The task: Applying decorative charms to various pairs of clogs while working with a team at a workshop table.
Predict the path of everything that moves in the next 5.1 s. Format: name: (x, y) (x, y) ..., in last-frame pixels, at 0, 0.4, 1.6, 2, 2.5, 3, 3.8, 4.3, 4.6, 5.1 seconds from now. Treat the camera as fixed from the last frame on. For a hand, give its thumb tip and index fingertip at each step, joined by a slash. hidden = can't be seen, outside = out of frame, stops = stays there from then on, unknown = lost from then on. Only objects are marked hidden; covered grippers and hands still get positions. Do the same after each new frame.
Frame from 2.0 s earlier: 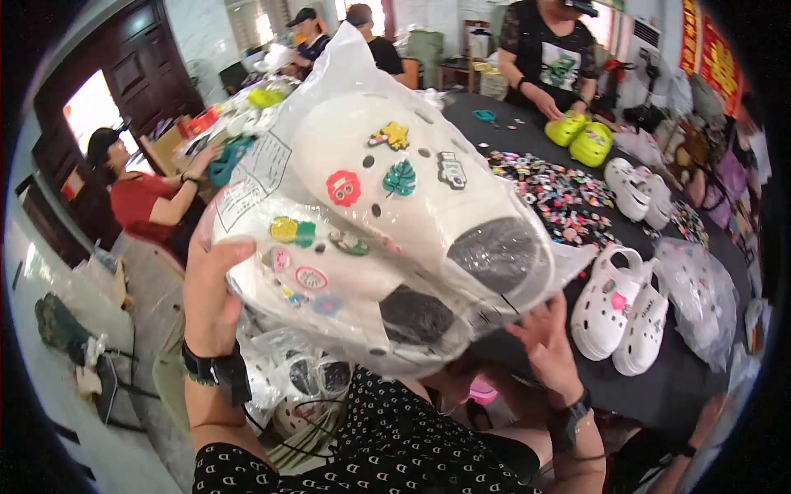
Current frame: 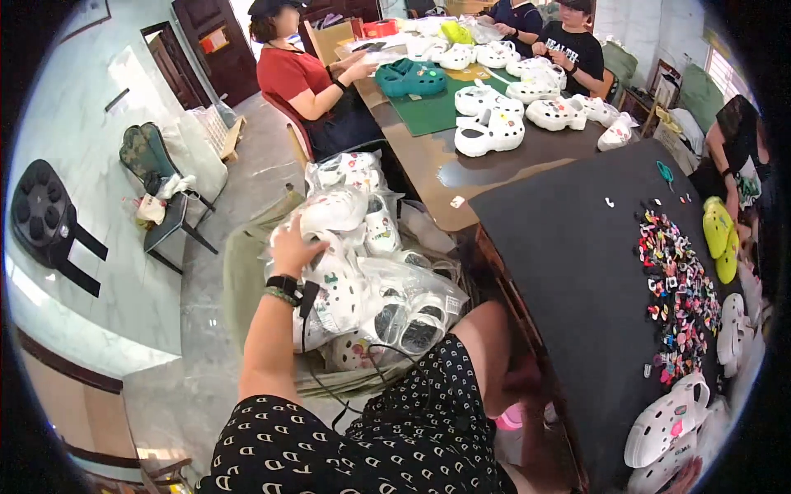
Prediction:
bagged pair of white clogs with leaf charm: (329, 215) (327, 216) (553, 250) (659, 323) hidden hidden hidden hidden hidden hidden
white clog with pink heart charm: (665, 420) (665, 420) (665, 420) (665, 420) (665, 420) (665, 420) (665, 420) (665, 420) (662, 419) (631, 329)
white clog with grey charms: (667, 467) (667, 467) (667, 467) (667, 467) (667, 467) (667, 467) (667, 467) (667, 467) (644, 476) (682, 371)
left hand: (326, 243)/(305, 226) (326, 234)/(308, 220) (457, 147)/(444, 145) (598, 268)/(606, 268) unknown

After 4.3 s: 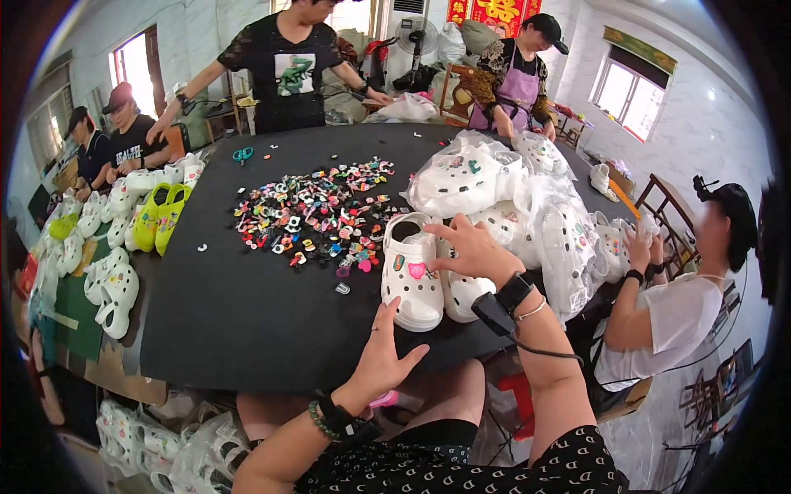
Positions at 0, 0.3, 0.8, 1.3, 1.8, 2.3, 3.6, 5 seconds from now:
white clog with pink heart charm: (412, 272) (411, 276) (267, 314) (243, 333) (252, 333) (254, 341) (264, 330) (269, 326)
white clog with grey charms: (466, 284) (470, 302) (326, 277) (300, 311) (301, 307) (277, 291) (257, 271) (255, 267)
left hand: (424, 349)/(392, 298) (415, 352)/(385, 301) (296, 381)/(247, 338) (232, 353)/(201, 320) (267, 311)/(259, 280) (246, 287)/(236, 288) (240, 278)/(235, 285) (252, 273)/(245, 281)
right hand: (434, 268)/(435, 234) (435, 277)/(434, 252) (299, 317)/(285, 306) (324, 304)/(320, 265) (337, 368)/(338, 301) (328, 337)/(316, 282) (353, 258)/(354, 244) (297, 308)/(292, 304)

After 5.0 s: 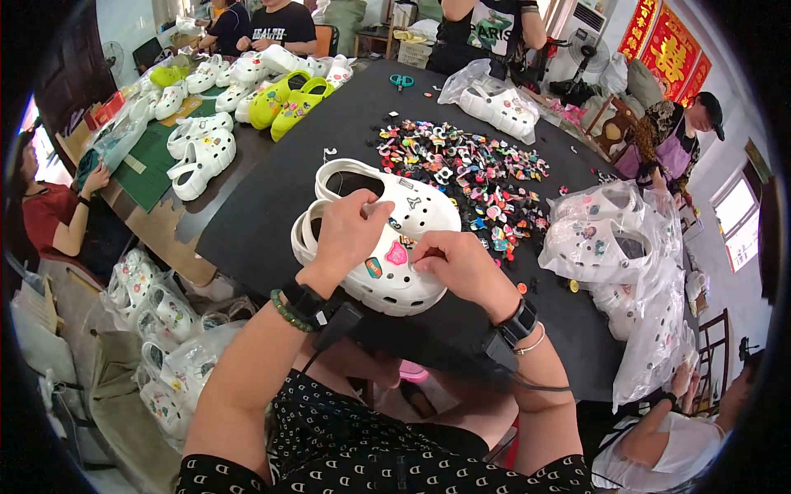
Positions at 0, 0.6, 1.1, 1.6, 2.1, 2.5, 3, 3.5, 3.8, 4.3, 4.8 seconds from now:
white clog with pink heart charm: (374, 267) (378, 262) (377, 263) (382, 263) (381, 263) (378, 261) (376, 258) (378, 258) (373, 260) (368, 268) (220, 194)
white clog with grey charms: (395, 201) (389, 196) (393, 200) (400, 205) (398, 206) (395, 203) (388, 200) (395, 200) (390, 202) (385, 197) (244, 136)
left hand: (390, 207)/(375, 210) (391, 206)/(378, 214) (393, 207)/(378, 212) (384, 204)/(374, 209) (383, 206)/(374, 211) (388, 207)/(375, 212) (392, 209)/(381, 214) (392, 211)/(380, 217) (390, 210)/(380, 216) (411, 237)/(383, 210) (248, 154)/(233, 140)
right hand: (422, 266)/(419, 260) (416, 263)/(417, 225) (429, 266)/(438, 228) (518, 265)/(523, 257) (487, 277)/(492, 260) (461, 227)/(460, 220) (428, 219)/(426, 211) (422, 224)/(422, 186) (420, 222)/(420, 182) (464, 298)/(474, 274) (466, 314)/(470, 301)

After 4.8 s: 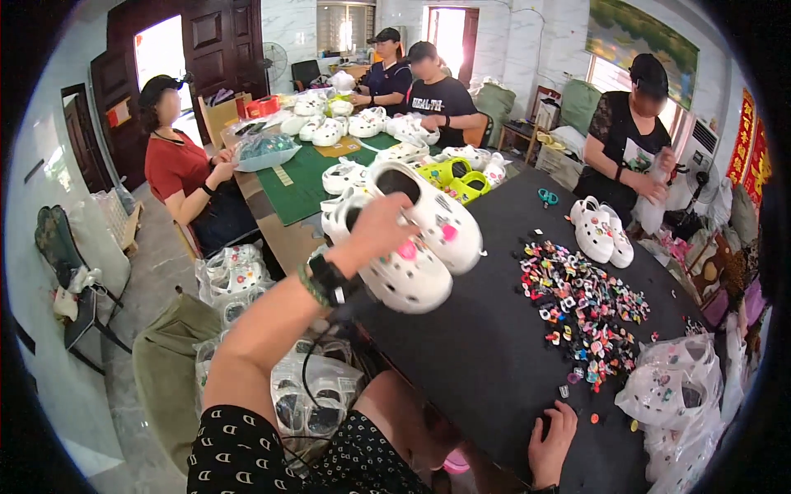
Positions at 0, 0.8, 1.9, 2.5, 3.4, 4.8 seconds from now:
white clog with pink heart charm: (389, 257) (308, 221) (305, 233) stops
white clog with grey charms: (429, 217) (302, 204) stops
white clog with bow and flower charms: hidden hidden (273, 413) (273, 413) (281, 382) (476, 349)
white clog with red and green charms: hidden hidden (317, 409) (317, 409) (315, 365) (484, 295)
clear plastic bag: hidden hidden (291, 399) (291, 399) (296, 361) (476, 332)
left hand: (418, 229)/(407, 210) (345, 241)/(325, 214) outside (217, 273)/(218, 261) (237, 302)/(238, 301) (370, 275)/(398, 282)

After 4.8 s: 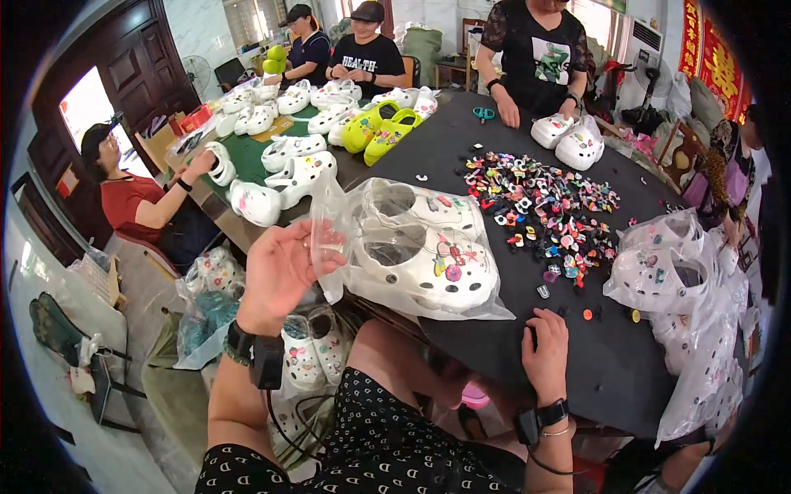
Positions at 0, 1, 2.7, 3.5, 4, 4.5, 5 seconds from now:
white clog with bow and flower charms: (424, 266) (426, 274) (451, 292) stops
white clog with red and green charms: (414, 210) (420, 212) (432, 229) stops
clear plastic bag: (405, 245) (406, 242) (612, 354) (558, 368) (500, 360) (551, 357) (536, 372)
left hand: (298, 224)/(327, 222) (384, 236)/(384, 218) (407, 277)/(400, 249) (509, 434)/(536, 399) (475, 338)/(491, 325) (475, 373)/(495, 349) (509, 403)/(505, 341)
right hand: (531, 332)/(533, 324) (530, 330)/(533, 322) (673, 411)/(685, 395) (570, 434)/(596, 409) (483, 411)/(499, 376) (561, 380)/(579, 346) (531, 367)/(543, 352)

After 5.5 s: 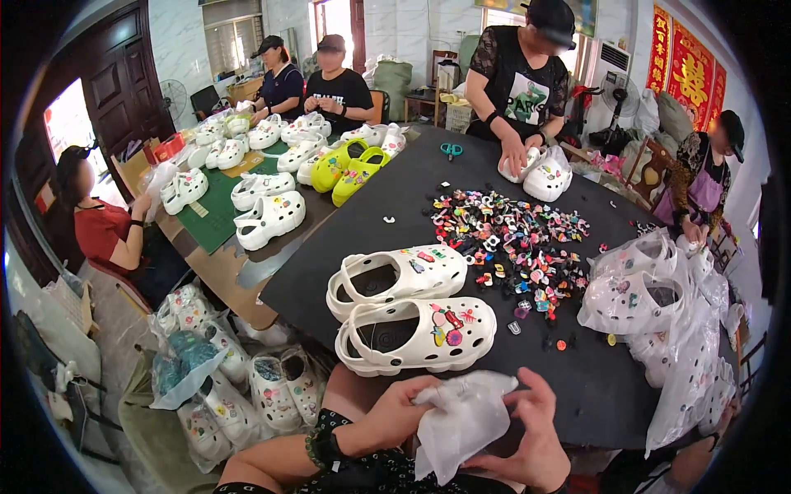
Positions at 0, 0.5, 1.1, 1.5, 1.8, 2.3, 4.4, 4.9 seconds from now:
clear plastic bag: (462, 420) (463, 382) (308, 252) (367, 258) (380, 266) (382, 264) (374, 265) (374, 265)
left hand: (445, 410)/(454, 393) (452, 426)/(446, 362) (285, 248)/(294, 221) (362, 257)/(373, 247) (372, 264)/(370, 250) (372, 279)/(370, 271) (430, 335)/(447, 326) (437, 328)/(449, 333)
right hand: (466, 467)/(507, 396) (454, 413)/(458, 405) (506, 377)/(505, 367) (497, 385)/(495, 375) (497, 385)/(497, 372) (495, 384)/(495, 373) (528, 330)/(536, 321) (492, 348)/(495, 339)

